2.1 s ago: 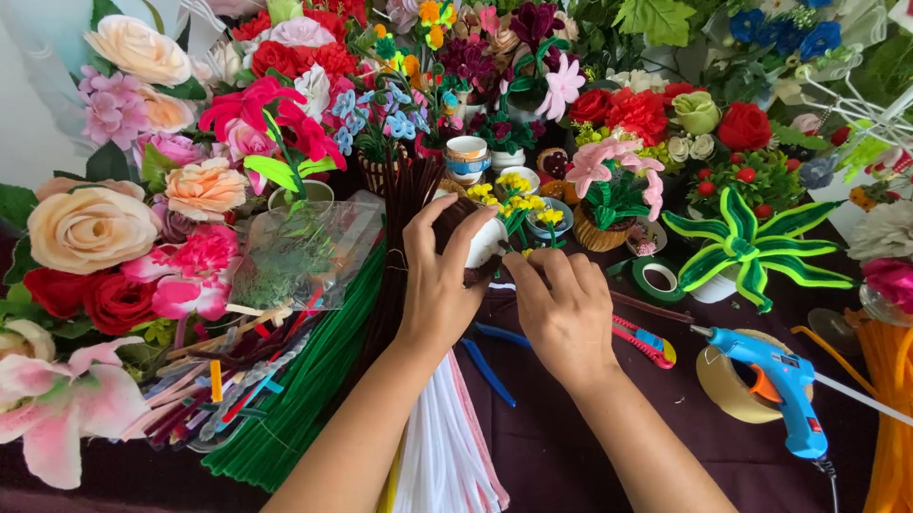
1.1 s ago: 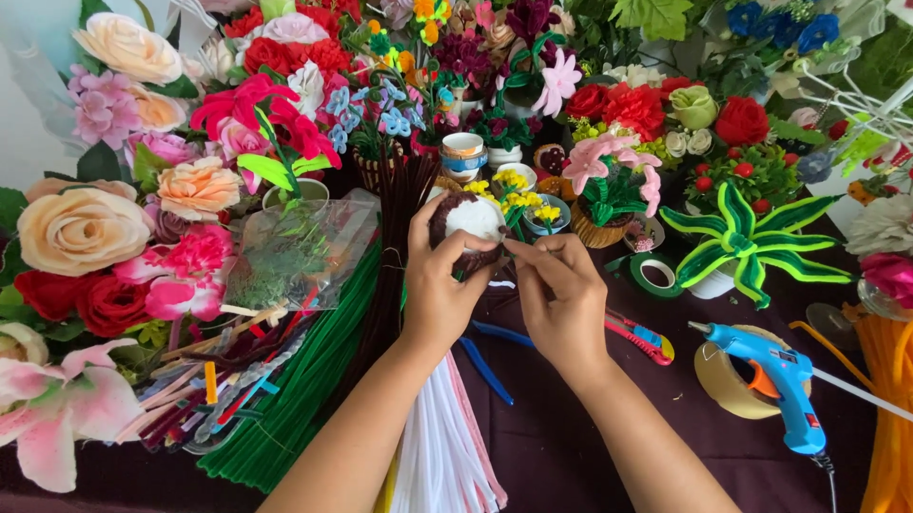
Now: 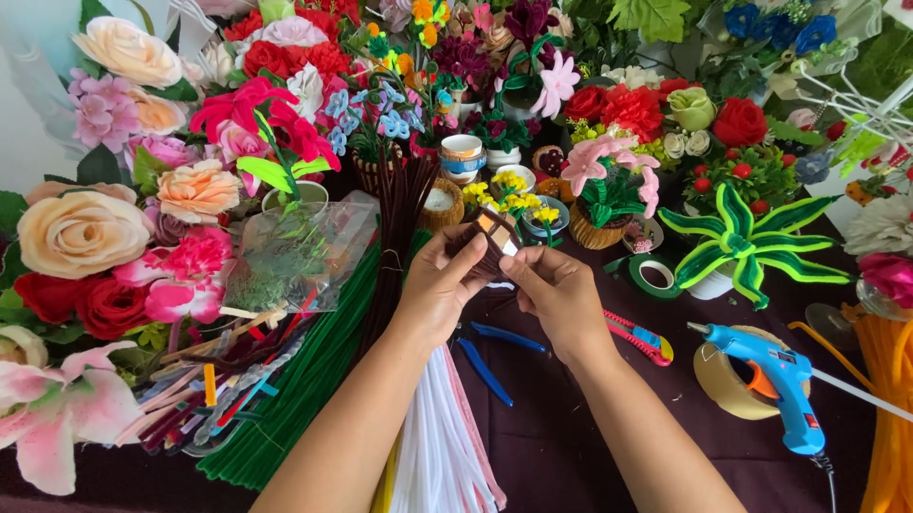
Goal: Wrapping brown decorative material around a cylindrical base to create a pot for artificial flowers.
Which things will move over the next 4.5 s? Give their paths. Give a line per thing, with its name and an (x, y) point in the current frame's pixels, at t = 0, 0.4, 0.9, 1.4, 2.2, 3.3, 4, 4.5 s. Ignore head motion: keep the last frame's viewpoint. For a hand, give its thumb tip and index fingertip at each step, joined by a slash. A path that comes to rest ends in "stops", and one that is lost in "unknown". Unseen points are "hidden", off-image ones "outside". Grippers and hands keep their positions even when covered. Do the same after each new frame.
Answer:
small brown-wrapped pot: (484, 245) (488, 245) (487, 260) (485, 267) (450, 242) (454, 241) (455, 243) (443, 235)
blue-handled cutting pliers: (489, 349) (489, 349) (489, 349) (489, 349) (489, 349) (500, 279) (499, 283) (487, 309)
brown pipe cleaner: (511, 282) (516, 271) (544, 302) (521, 254) (495, 214) (518, 210) (549, 207) hidden
left hand: (489, 235)/(484, 231) (479, 231)/(473, 238) (465, 219)/(469, 200) (497, 259)/(490, 225) (453, 218)/(433, 211) (461, 222)/(443, 208) (463, 223)/(443, 208) (439, 214)/(425, 202)
right hand: (502, 259)/(507, 270) (505, 263)/(512, 272) (508, 269)/(515, 276) (510, 274)/(505, 274) (474, 378)/(497, 320) (498, 272)/(484, 276) (493, 266)/(491, 306) (472, 336)/(507, 295)

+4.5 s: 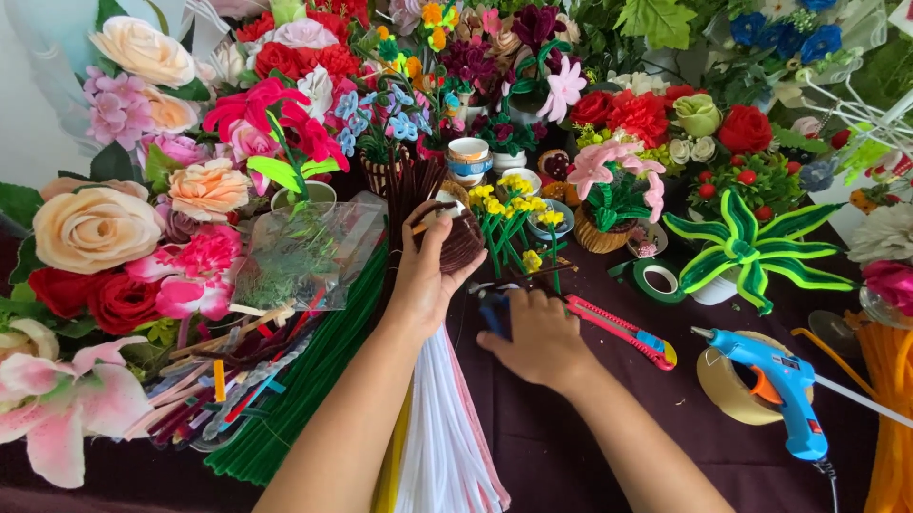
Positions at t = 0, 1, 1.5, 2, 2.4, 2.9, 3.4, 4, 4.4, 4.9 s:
small brown-wrapped pot: (451, 237) (493, 251) (490, 247) (490, 247) (492, 247) (499, 258) (485, 266) (487, 266) (485, 266) (497, 264)
blue-handled cutting pliers: (494, 311) (497, 340) stops
left hand: (448, 215)/(434, 204) (508, 258)/(487, 216) (510, 262)/(484, 218) (508, 260)/(480, 216) (512, 262)/(485, 217) (498, 238)/(493, 218) (474, 229)/(472, 229) (477, 231)/(470, 231) (487, 234)/(474, 233) (513, 269)/(482, 222)
right hand: (477, 337)/(512, 297) (527, 248)/(520, 256) (519, 255)/(526, 250) (514, 257)/(514, 252) (506, 256)/(509, 253) (512, 258)/(507, 260) (491, 273)/(498, 267) (490, 276)/(499, 267) (506, 270)/(505, 269) (522, 270)/(521, 267)

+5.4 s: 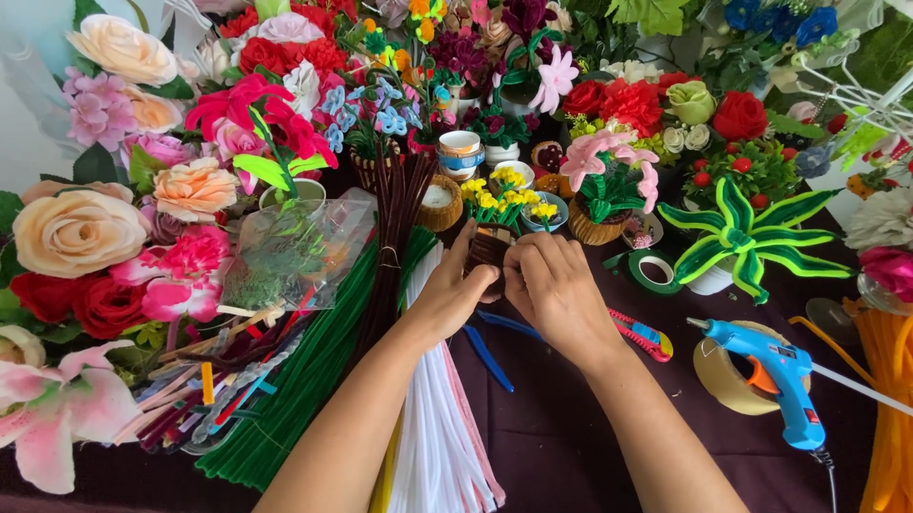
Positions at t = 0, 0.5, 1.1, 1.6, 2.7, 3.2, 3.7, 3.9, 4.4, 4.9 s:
left hand: (498, 267)/(472, 221) (487, 256)/(469, 211) (484, 258)/(477, 206) (484, 259)/(463, 198) (466, 249)/(472, 201) (461, 241)/(473, 206) (468, 238)/(475, 208) (471, 238)/(474, 209) (472, 239)/(474, 212) (474, 232)/(480, 230)
right hand: (509, 265)/(512, 266) (508, 260)/(507, 256) (531, 248)/(524, 243) (511, 259)/(508, 252) (505, 261)/(502, 254) (500, 266)/(500, 248) (495, 264)/(509, 269) (497, 265)/(505, 266) (497, 267)/(505, 271) (488, 285)/(513, 217)

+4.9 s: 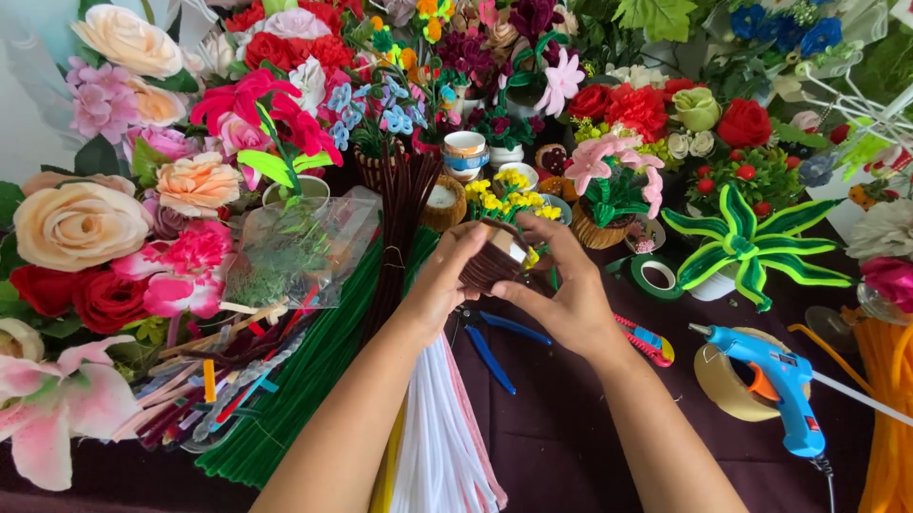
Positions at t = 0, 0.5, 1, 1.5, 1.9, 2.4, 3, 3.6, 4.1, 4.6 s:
small brown-wrapped pot: (492, 256) (463, 235) (471, 245) (467, 235) (467, 233) (478, 234) (478, 234) (469, 229) (480, 242) (496, 240)
brown pipe cleaner: hidden hidden hidden (544, 236) (556, 244) (539, 252) (573, 265) (515, 268) (511, 257) (520, 245)
left hand: (481, 233)/(485, 231) (439, 201)/(461, 214) (434, 203)/(478, 226) (449, 206)/(470, 213) (496, 264)/(454, 187) (484, 259)/(478, 200) (487, 267)/(499, 226) (502, 255)/(481, 232) (500, 251)/(483, 233) (478, 226)/(480, 229)
right hand: (494, 286)/(520, 219) (536, 249)/(534, 231) (512, 278)/(511, 276) (563, 235)/(553, 218) (548, 238)/(539, 227) (534, 251)/(522, 249) (534, 250)/(519, 254) (519, 252)/(510, 248) (510, 261)/(513, 257) (511, 255)/(515, 264)

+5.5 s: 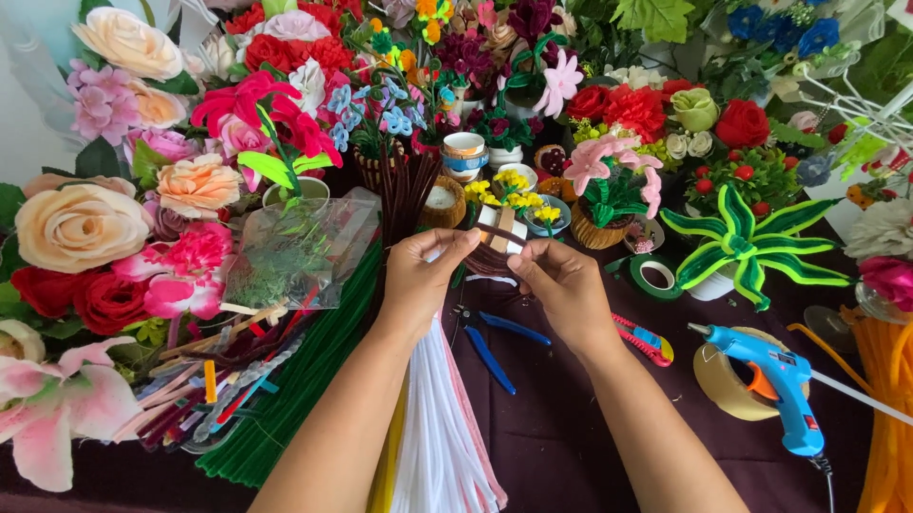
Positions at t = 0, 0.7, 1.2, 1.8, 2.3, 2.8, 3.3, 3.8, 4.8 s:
small brown-wrapped pot: (494, 242) (485, 262) (484, 263) (481, 271) (453, 244) (446, 239) (457, 244) stops
blue-handled cutting pliers: (492, 338) (492, 338) (492, 338) (492, 338) (492, 338) (514, 285) (501, 283) (503, 288) (495, 291)
brown pipe cleaner: (519, 252) (513, 255) (514, 250) (509, 254) (500, 221) (494, 211) (511, 226) stops
left hand: (486, 234)/(481, 238) (482, 244)/(490, 214) (465, 243)/(488, 215) (503, 261)/(496, 228) (464, 222)/(448, 209) (457, 216)/(440, 203) (476, 227)/(455, 203) stops
right hand: (513, 260)/(519, 266) (512, 266)/(510, 270) (516, 261)/(510, 264) (511, 268)/(500, 270) (475, 384)/(496, 310) (509, 280)/(495, 273) (491, 276)/(481, 297) (495, 270)/(482, 302) (497, 268)/(475, 294)

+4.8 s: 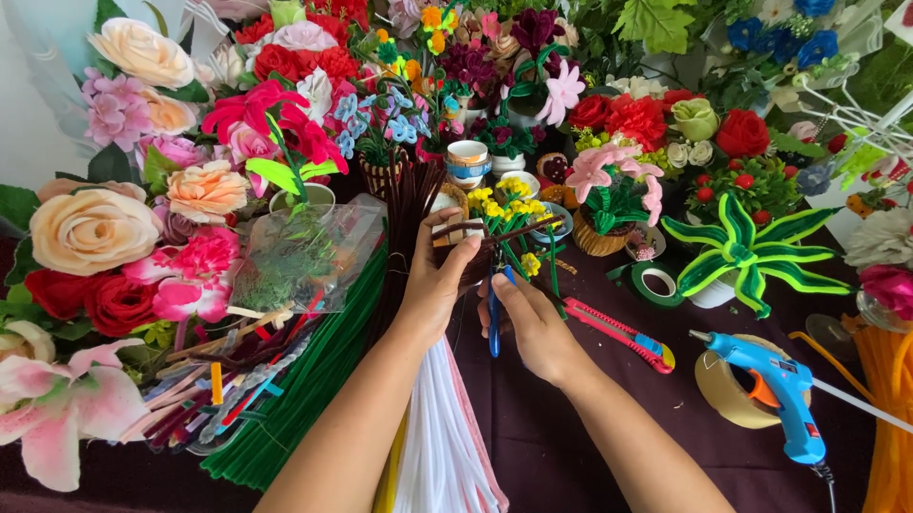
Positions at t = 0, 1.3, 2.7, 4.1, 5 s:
small brown-wrapped pot: (461, 248) (464, 243) (486, 250) (470, 257) (474, 250)
blue-handled cutting pliers: (498, 296) (493, 351) stops
left hand: (476, 238)/(458, 210) (484, 242)/(464, 207) (511, 269)/(486, 219) (484, 237)/(469, 219) (493, 244)/(466, 208)
right hand: (501, 274)/(478, 299) (516, 269)/(507, 267) (505, 262)/(510, 257) (548, 291)/(551, 281) (536, 303)/(529, 289)

